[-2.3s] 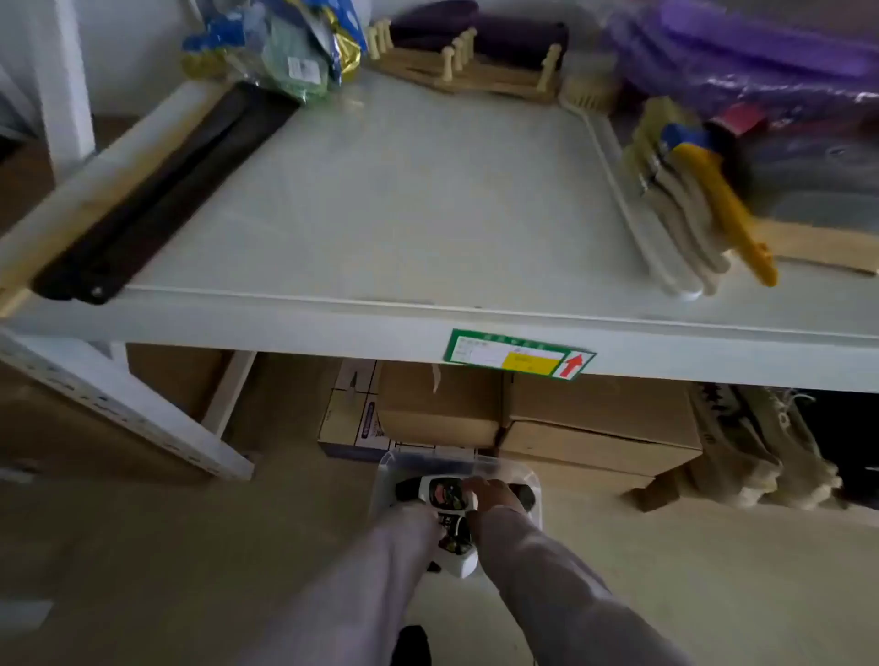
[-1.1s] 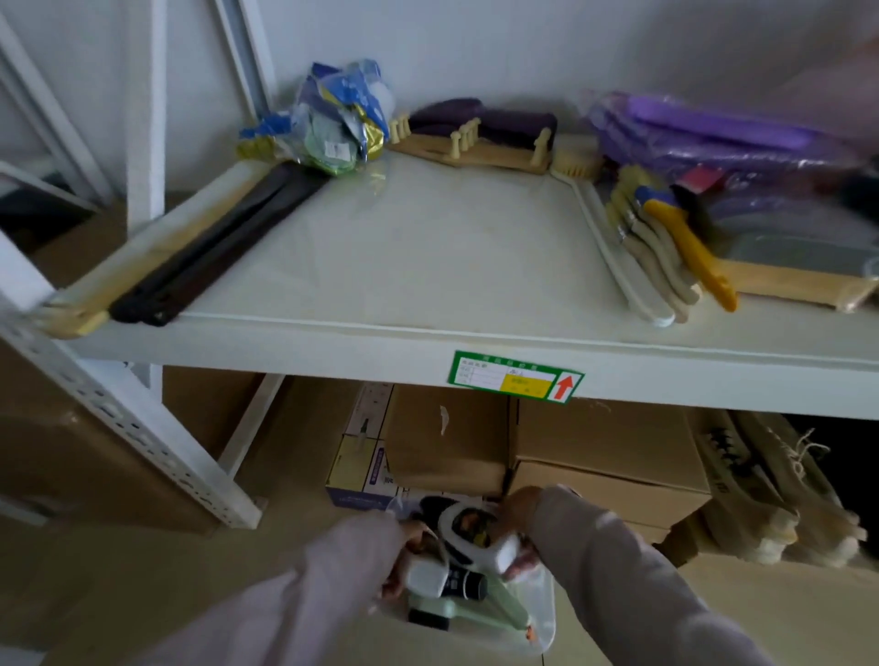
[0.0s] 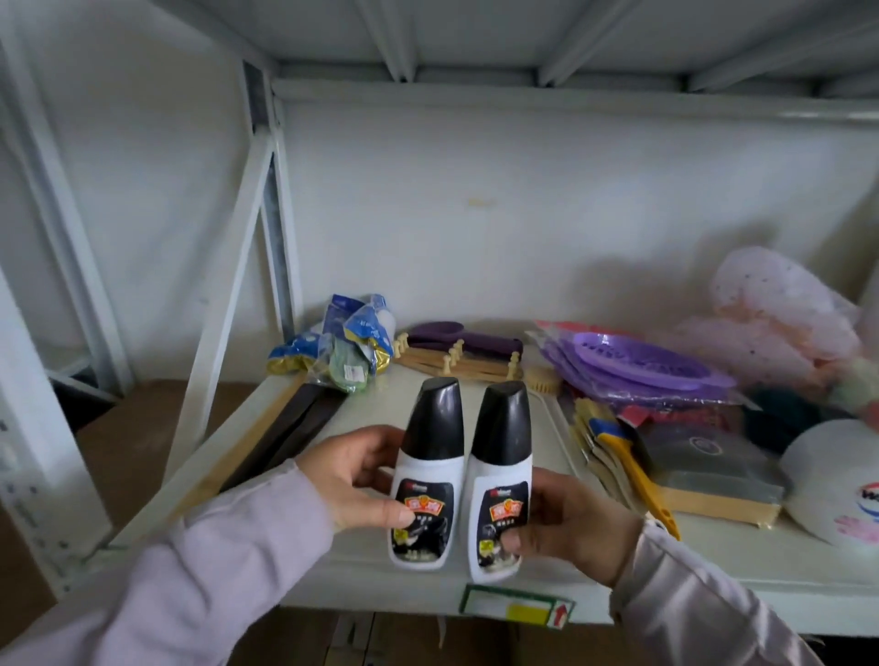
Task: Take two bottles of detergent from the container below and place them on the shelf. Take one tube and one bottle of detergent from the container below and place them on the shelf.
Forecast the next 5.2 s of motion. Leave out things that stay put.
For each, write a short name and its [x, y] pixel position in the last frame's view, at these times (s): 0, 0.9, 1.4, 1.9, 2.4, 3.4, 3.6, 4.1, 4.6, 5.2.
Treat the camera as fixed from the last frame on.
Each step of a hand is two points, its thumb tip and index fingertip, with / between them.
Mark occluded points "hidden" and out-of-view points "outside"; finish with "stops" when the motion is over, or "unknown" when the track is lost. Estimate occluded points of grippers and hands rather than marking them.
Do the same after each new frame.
white detergent bottle with black cap: [427, 477] [402, 375] [402, 373] [395, 367] stops
white detergent bottle with black cap: [499, 482] [442, 377] [441, 376] [434, 370] stops
white detergent bottle with black cap: outside outside outside outside outside outside outside outside outside [569, 462]
black and yellow tube: outside outside outside outside outside outside outside outside outside [515, 499]
left hand: [408, 531]/[422, 456] [402, 399]/[388, 366] [397, 413]/[374, 381] [457, 456]/[466, 447] outside outside outside outside outside [490, 455]/[489, 440]
right hand: [486, 559]/[481, 507] [429, 412]/[436, 394] [446, 416]/[461, 387] [480, 441]/[482, 419] outside outside outside outside outside [603, 470]/[586, 400]

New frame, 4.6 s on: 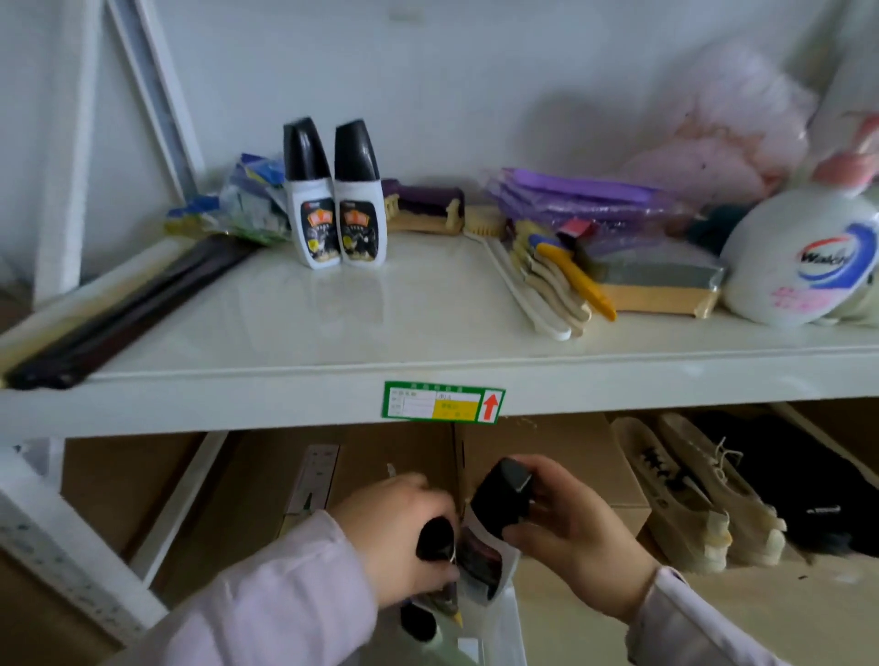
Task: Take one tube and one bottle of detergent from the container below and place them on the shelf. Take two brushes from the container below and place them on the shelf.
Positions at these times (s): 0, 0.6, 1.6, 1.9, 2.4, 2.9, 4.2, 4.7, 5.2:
white detergent bottle with black cap: [492, 533] [499, 207] [471, 212] [469, 220] [470, 208] [467, 223] stops
black and yellow tube: [438, 567] [420, 236] [412, 225] [423, 225] stops
pale green brush with black bristles: hidden hidden hidden hidden hidden hidden outside [429, 665] [430, 610]
pale green brush with black bristles: [437, 643] hidden hidden hidden hidden hidden [439, 650] [440, 637] [467, 600]
left hand: [467, 561]/[463, 523] [388, 200]/[387, 186] [418, 261]/[413, 258] [424, 258]/[412, 242] [408, 237]/[391, 208] [478, 242]/[468, 233] outside outside [415, 624]/[417, 569]
right hand: [499, 535]/[491, 476] [523, 197]/[505, 122] [456, 215]/[463, 180] [458, 244]/[469, 209] [474, 201]/[519, 132] [483, 251]/[474, 227] outside/[441, 648] [465, 646]/[457, 636] [475, 633]/[464, 606]

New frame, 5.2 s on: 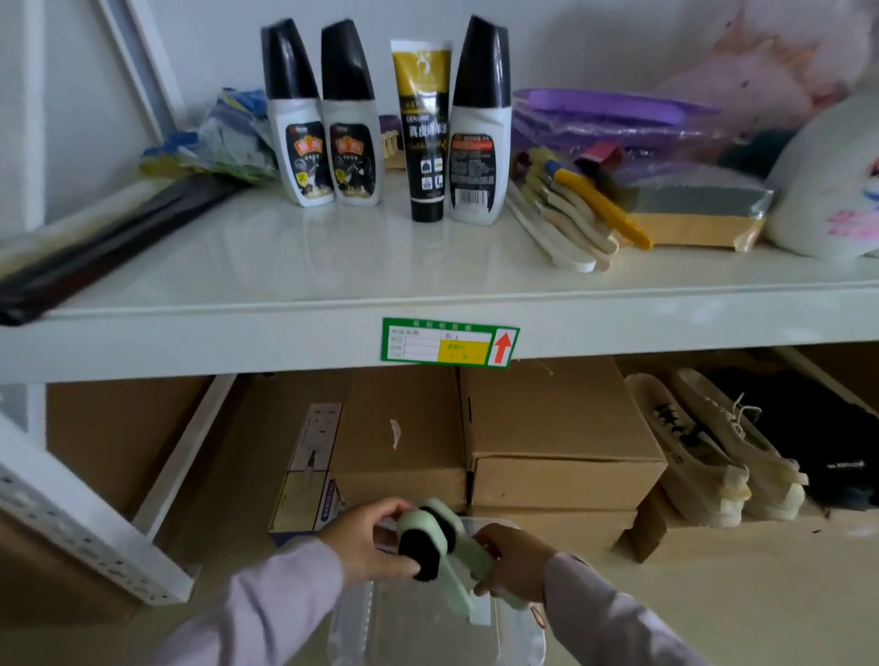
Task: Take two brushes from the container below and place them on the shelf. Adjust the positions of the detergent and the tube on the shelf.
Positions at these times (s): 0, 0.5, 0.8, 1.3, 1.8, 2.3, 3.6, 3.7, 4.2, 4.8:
white detergent bottle with black cap: [298, 115] [298, 115] [298, 115] [298, 115] [298, 115] [306, 136] [276, 157] [274, 160] [248, 99] [242, 114]
white detergent bottle with black cap: [352, 115] [352, 115] [352, 115] [352, 115] [352, 115] [352, 115] [322, 112] [320, 110] [315, 100] [315, 100]
black and yellow tube: [424, 130] [424, 130] [424, 130] [424, 130] [424, 130] [424, 130] [424, 130] [424, 130] [424, 130] [430, 148]
pale green brush with black bristles: [437, 563] [413, 418] hidden hidden [190, 125] [213, 8] stops
pale green brush with black bristles: [474, 553] [492, 430] [492, 288] [414, 217] [383, 257] [389, 244] stops
left hand: [421, 577]/[423, 523] [430, 487]/[457, 407] [402, 317]/[453, 186] [287, 21]/[320, 7] [279, 165]/[278, 198] [269, 117]/[284, 143] [259, 145]/[250, 137] [257, 149]/[247, 140] [241, 94]/[234, 19] [439, 119]/[430, 103]
right hand: [482, 585]/[471, 559] [473, 474]/[480, 436] [464, 311]/[454, 290] [374, 186]/[374, 184] [347, 225]/[378, 246] [335, 110]/[366, 117] [303, 38]/[295, 15] [305, 41]/[296, 15] outside [478, 79]/[472, 42]

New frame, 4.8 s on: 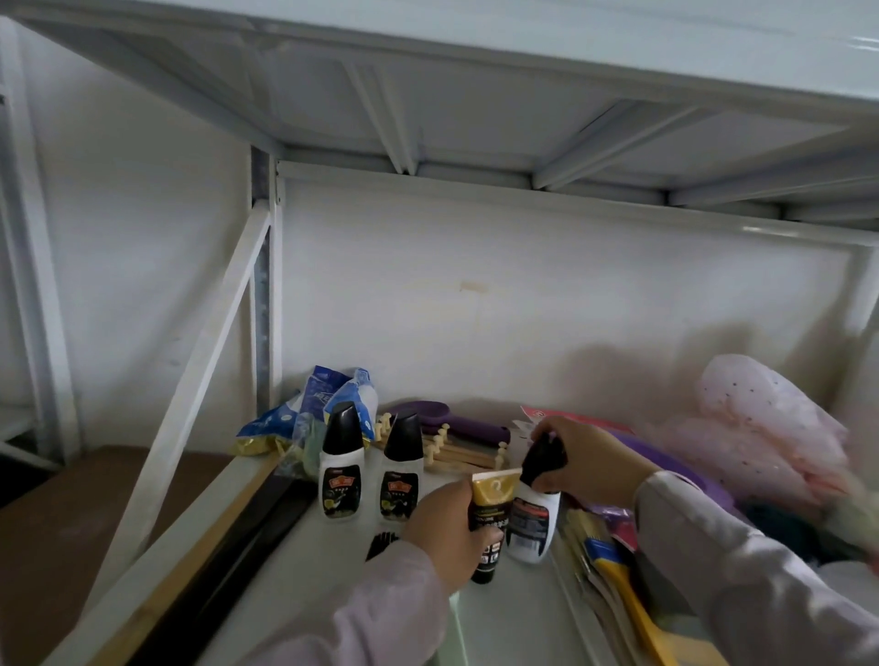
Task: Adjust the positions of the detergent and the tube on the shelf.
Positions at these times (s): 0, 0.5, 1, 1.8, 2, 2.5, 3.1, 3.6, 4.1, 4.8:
white detergent bottle with black cap: [536, 500] [474, 474] [476, 471] [486, 462] [486, 462] [482, 473] [476, 481] stops
black and yellow tube: [489, 525] [520, 563] [520, 563] [533, 536] stops
pale green brush with black bristles: [383, 548] [383, 548] [383, 548] [383, 548] [383, 548] [383, 548] [383, 548] [383, 548] outside [339, 627]
pale green brush with black bristles: [452, 632] [452, 632] [452, 632] [452, 632] [452, 632] [452, 632] [452, 632] [452, 632] [447, 630] [456, 600]
left hand: [501, 518]/[493, 489] [530, 552]/[518, 512] [529, 556]/[517, 512] [535, 538]/[528, 500] [482, 510]/[503, 497] [482, 484]/[459, 465] [477, 498]/[456, 473] [427, 525]/[423, 498] [404, 637]/[359, 608] [362, 631]/[335, 588]
right hand: [533, 484]/[528, 446] [468, 450]/[459, 428] [466, 448]/[472, 427] [524, 494]/[523, 446] [528, 564]/[519, 523] [519, 579]/[516, 543] [519, 576]/[520, 538] [538, 596]/[552, 569] [419, 641]/[450, 589] [433, 642]/[455, 622]

